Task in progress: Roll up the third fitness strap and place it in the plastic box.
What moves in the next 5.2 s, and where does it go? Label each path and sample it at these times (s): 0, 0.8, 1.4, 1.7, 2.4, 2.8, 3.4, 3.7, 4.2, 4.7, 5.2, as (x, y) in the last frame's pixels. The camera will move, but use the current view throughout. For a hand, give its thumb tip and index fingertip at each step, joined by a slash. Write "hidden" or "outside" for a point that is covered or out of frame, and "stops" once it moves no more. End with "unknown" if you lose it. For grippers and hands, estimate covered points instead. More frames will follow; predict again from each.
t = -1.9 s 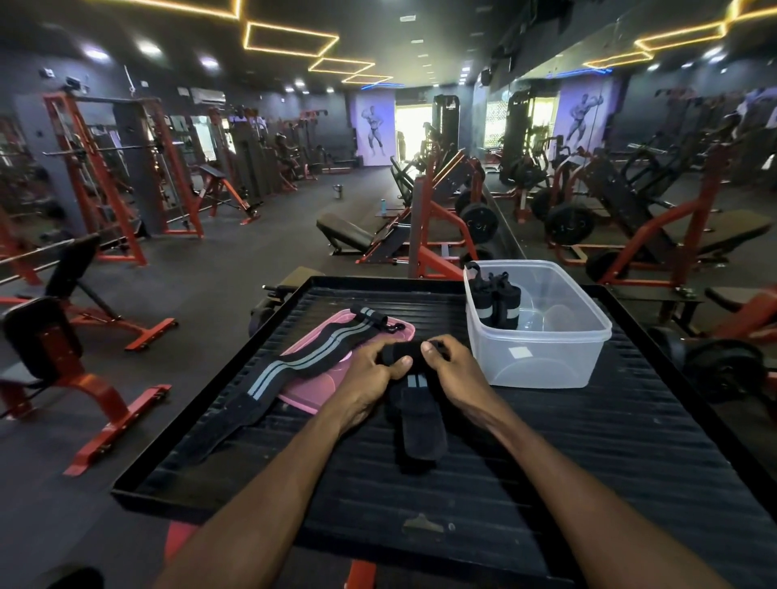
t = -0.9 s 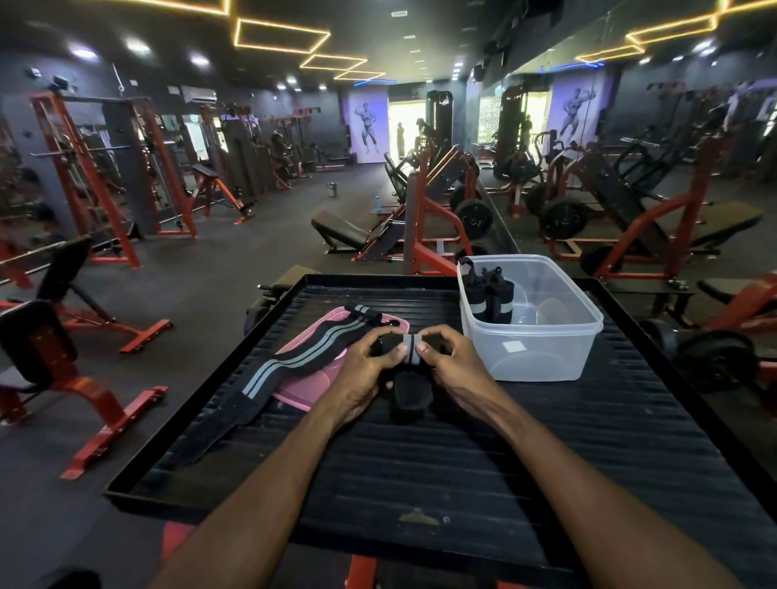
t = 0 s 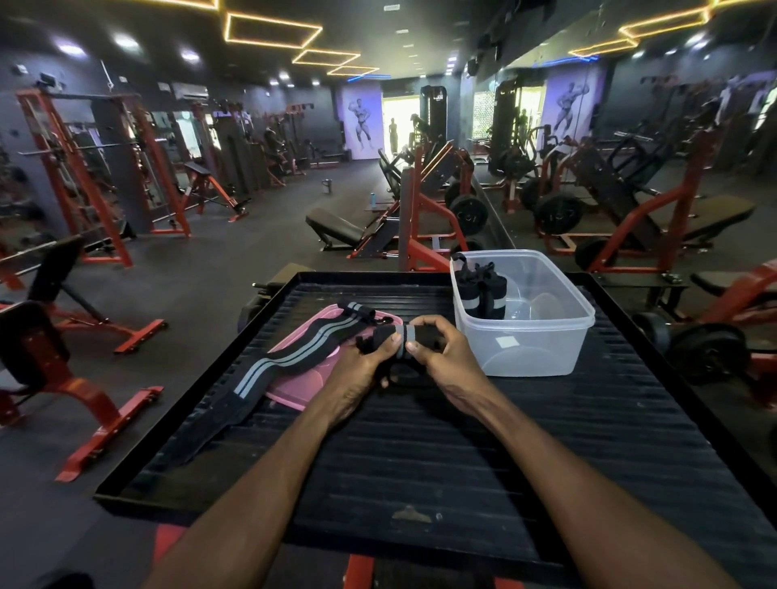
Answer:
black wrist strap with grey stripes: (403, 341) (404, 346) (404, 347) (401, 347) (390, 359) (385, 369) (371, 364) (381, 367) hidden hidden hidden
black wrist strap with grey stripes: (277, 362) (277, 362) (277, 362) (277, 362) (262, 371) (256, 366) (294, 363) (351, 365) (400, 383) (431, 410) (419, 407)
left hand: (401, 337)/(407, 340) (403, 357)/(404, 340) (403, 360)/(399, 335) (393, 349)/(396, 337) (348, 344)/(327, 324) (342, 349)/(306, 321) (340, 321)/(309, 295) (362, 307)/(358, 300) (412, 345)/(416, 341) (423, 372)/(430, 370) (419, 331)/(425, 325)
right hand: (405, 346)/(408, 329) (399, 349)/(407, 341) (401, 353)/(403, 348) (391, 363)/(403, 346) (389, 372)/(406, 351) (402, 380)/(393, 349) (396, 372)/(378, 340) (402, 329)/(405, 316) (426, 300)/(437, 277) (446, 332)/(412, 306) (412, 321)/(412, 321)

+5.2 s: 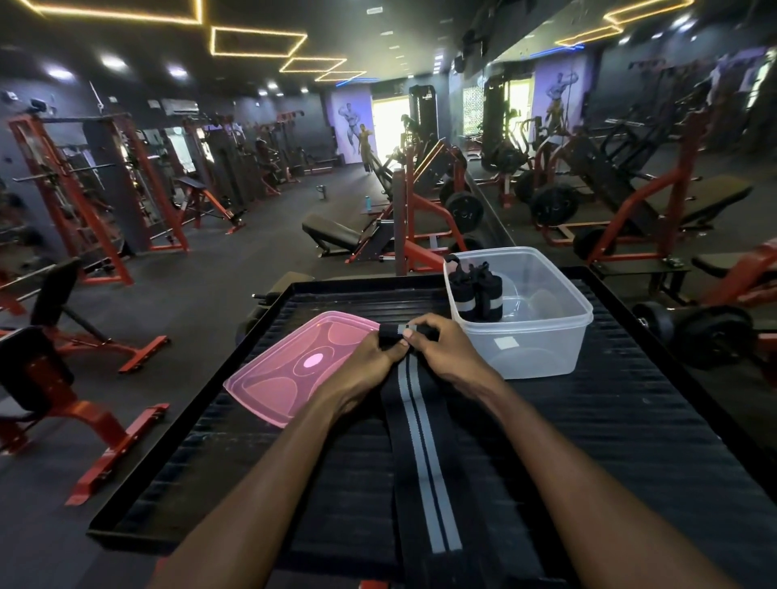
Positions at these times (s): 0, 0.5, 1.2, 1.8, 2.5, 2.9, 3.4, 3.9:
black wrist strap with grey stripes: (416, 419) (413, 412) (407, 422) (405, 414) (400, 411) (403, 408) (402, 404) (407, 398)
left hand: (414, 339)/(419, 332) (402, 326)/(410, 334) (399, 335)/(399, 334) (399, 334)/(399, 332) (398, 333)/(400, 330) (397, 331)/(402, 331) (395, 324)/(402, 327) (397, 323)/(406, 329)

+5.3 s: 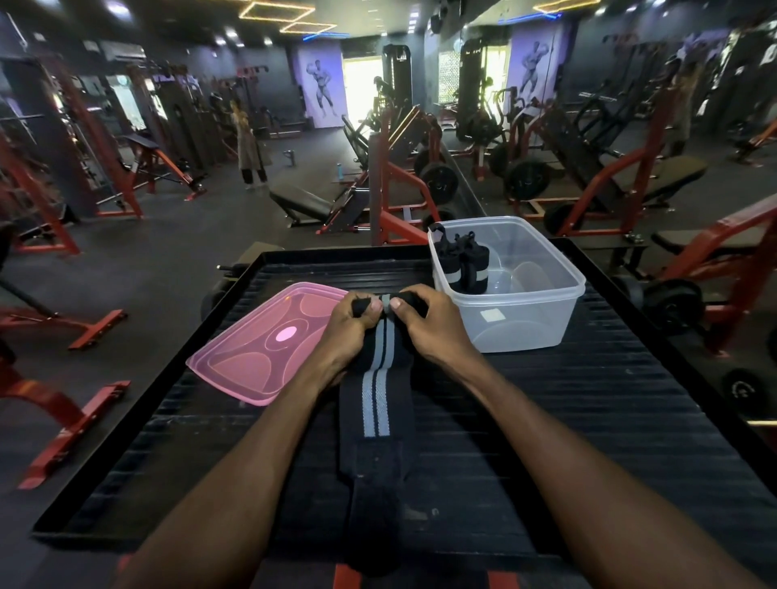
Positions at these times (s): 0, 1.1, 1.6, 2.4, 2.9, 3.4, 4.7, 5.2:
black wrist strap with grey stripes: (380, 367) (378, 347) (383, 344) (381, 336) (386, 328) (387, 320) (388, 302) (387, 297)
right hand: (394, 300)/(394, 301) (387, 316)/(389, 294) (408, 310)/(389, 282) (388, 301)/(394, 298) (395, 295)/(396, 295) (392, 298)/(394, 293) (396, 307)/(393, 281) (394, 304)/(392, 281)

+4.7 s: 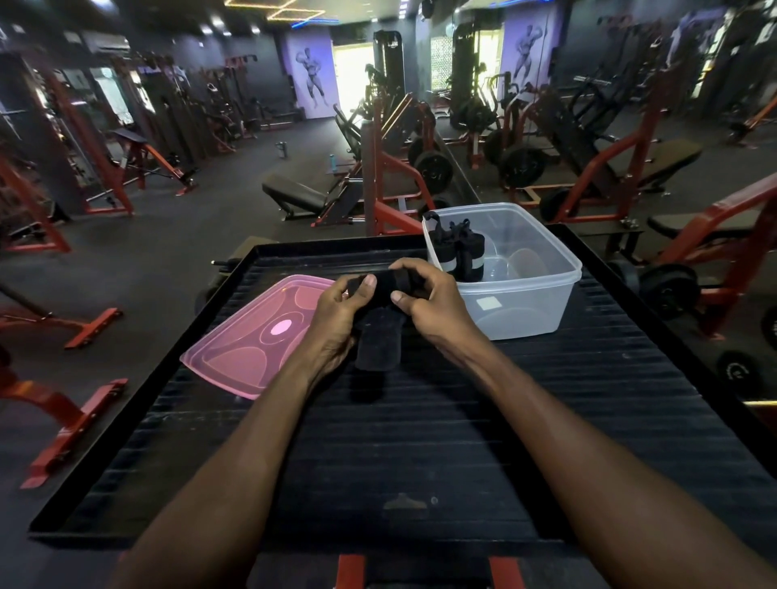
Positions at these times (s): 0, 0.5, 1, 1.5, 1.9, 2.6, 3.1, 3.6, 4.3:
black wrist strap with grey stripes: hidden hidden hidden hidden hidden hidden (359, 327) (361, 318) (362, 294)
black wrist strap with grey stripes: (382, 293) (382, 287) (382, 284) (377, 285) (381, 284) (383, 276) (444, 218) (455, 254) (453, 257)
left hand: (374, 284)/(378, 280) (374, 285)/(379, 279) (374, 285)/(377, 276) (379, 295)/(371, 271) (377, 291)/(375, 272) (384, 301)/(376, 260) (356, 283)/(355, 267) (378, 325)/(364, 304) (380, 304)/(358, 267)
right hand: (391, 297)/(388, 271) (389, 294)/(387, 271) (386, 296)/(387, 268) (380, 285)/(385, 271) (381, 297)/(398, 261) (386, 291)/(395, 257) (435, 224)/(448, 199) (460, 271)/(453, 255) (443, 227)/(441, 224)

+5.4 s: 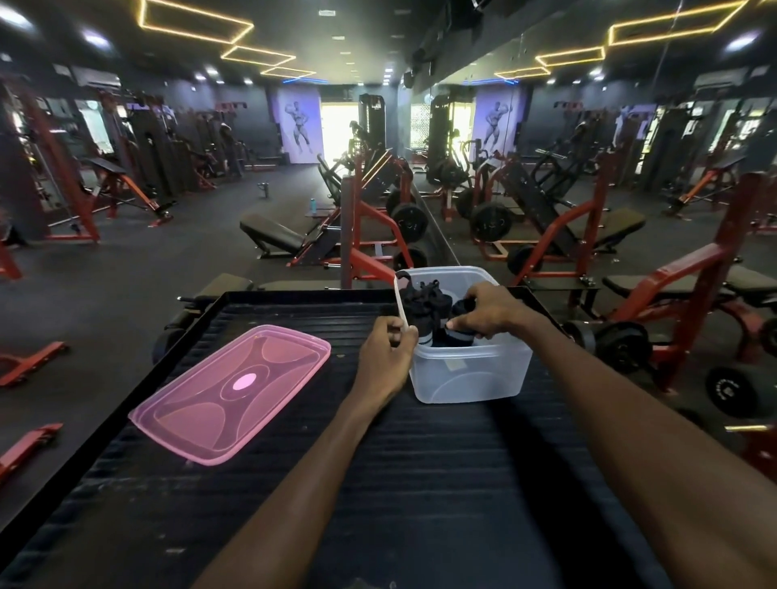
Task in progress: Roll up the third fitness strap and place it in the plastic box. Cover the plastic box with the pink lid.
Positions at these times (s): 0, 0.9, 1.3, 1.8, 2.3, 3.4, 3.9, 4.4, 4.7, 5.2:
black wrist strap with grey stripes: (461, 319) (458, 313) (450, 323) (447, 325) (393, 375) (393, 375) (393, 375) (393, 375) (393, 375) hidden
pink plastic lid: (237, 387) (237, 387) (237, 387) (237, 387) (237, 387) (232, 387) (232, 359) (306, 253) (312, 236) (407, 316)
clear plastic box: (466, 340) (462, 343) (457, 342) (458, 340) (467, 352) (398, 413) stops
left hand: (412, 326)/(408, 328) (415, 326)/(409, 328) (414, 326)/(410, 329) (411, 331)/(411, 318) (407, 335)/(402, 325) (301, 379)/(289, 371) (268, 346)/(258, 337) (223, 206)/(229, 235) (214, 197)/(244, 228) (325, 313)/(320, 312)
right hand: (449, 326)/(465, 314) (453, 326)/(462, 304) (450, 345)/(460, 301) (459, 336)/(459, 318) (483, 328)/(489, 309) (415, 326)/(430, 299) (350, 308)/(345, 313) (350, 258)/(374, 258) (366, 245)/(390, 247) (443, 300)/(464, 304)

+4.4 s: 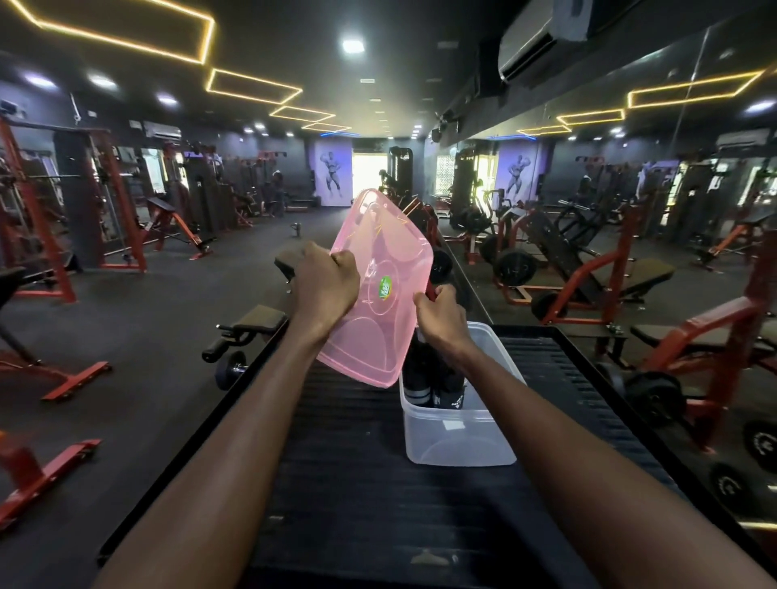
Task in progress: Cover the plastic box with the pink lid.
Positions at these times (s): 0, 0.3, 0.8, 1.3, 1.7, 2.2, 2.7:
pink plastic lid: (379, 288) (385, 275) (457, 344) (460, 353) (457, 361) (455, 361) (455, 371)
left hand: (337, 251)/(333, 271) (331, 244)/(347, 267) (397, 335)/(389, 335) (405, 342)/(394, 339) (403, 352)/(391, 346) (402, 352)/(396, 351) (444, 332)/(418, 325)
right hand: (419, 292)/(434, 294) (433, 283)/(448, 286) (491, 329)/(507, 334) (491, 339)/(509, 340) (485, 349)/(503, 341) (483, 348)/(508, 343) (447, 340)/(464, 317)

